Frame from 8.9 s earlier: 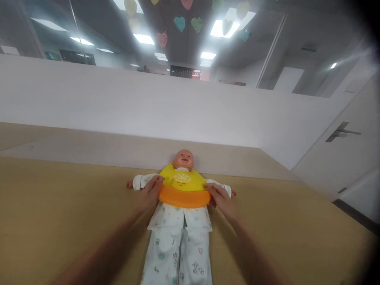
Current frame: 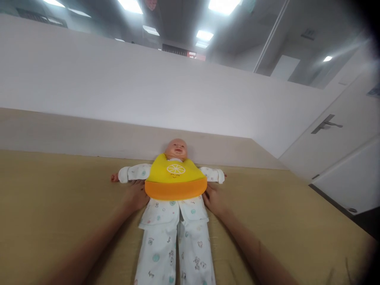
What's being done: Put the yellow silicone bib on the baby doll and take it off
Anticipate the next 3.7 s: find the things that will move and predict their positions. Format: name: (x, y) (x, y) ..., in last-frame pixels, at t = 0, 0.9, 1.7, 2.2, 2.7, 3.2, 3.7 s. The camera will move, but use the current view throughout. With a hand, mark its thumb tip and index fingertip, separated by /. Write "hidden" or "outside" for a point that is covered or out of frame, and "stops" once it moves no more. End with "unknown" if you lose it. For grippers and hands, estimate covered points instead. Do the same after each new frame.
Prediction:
left hand: (148, 189)/(153, 187) (117, 177)/(120, 179) unknown
right hand: (203, 191)/(200, 189) (225, 176)/(225, 179) (225, 173)/(223, 176) (226, 174)/(224, 176) (228, 175)/(226, 176) (225, 174)/(222, 174) (225, 174)/(224, 175)

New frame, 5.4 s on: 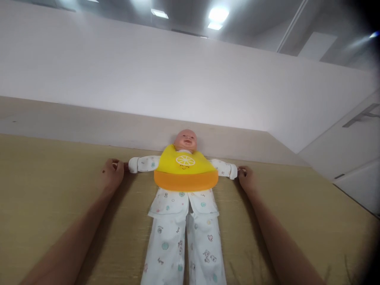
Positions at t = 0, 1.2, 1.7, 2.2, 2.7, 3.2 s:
yellow silicone bib with orange pocket: (185, 169) (185, 169) (185, 169) (185, 169) (185, 177) (185, 241)
baby doll in white pajamas: (185, 196) (186, 195) (186, 195) (185, 199) (185, 208) (184, 269)
left hand: (121, 162)/(119, 162) (156, 179)/(147, 185) (152, 146)/(152, 149) (176, 134)/(177, 141) (175, 126)/(181, 134) (165, 158)/(177, 158)
right hand: (241, 170)/(238, 168) (213, 179)/(215, 183) (220, 151)/(219, 157) (198, 139)/(191, 146) (207, 135)/(198, 140) (220, 167)/(206, 164)

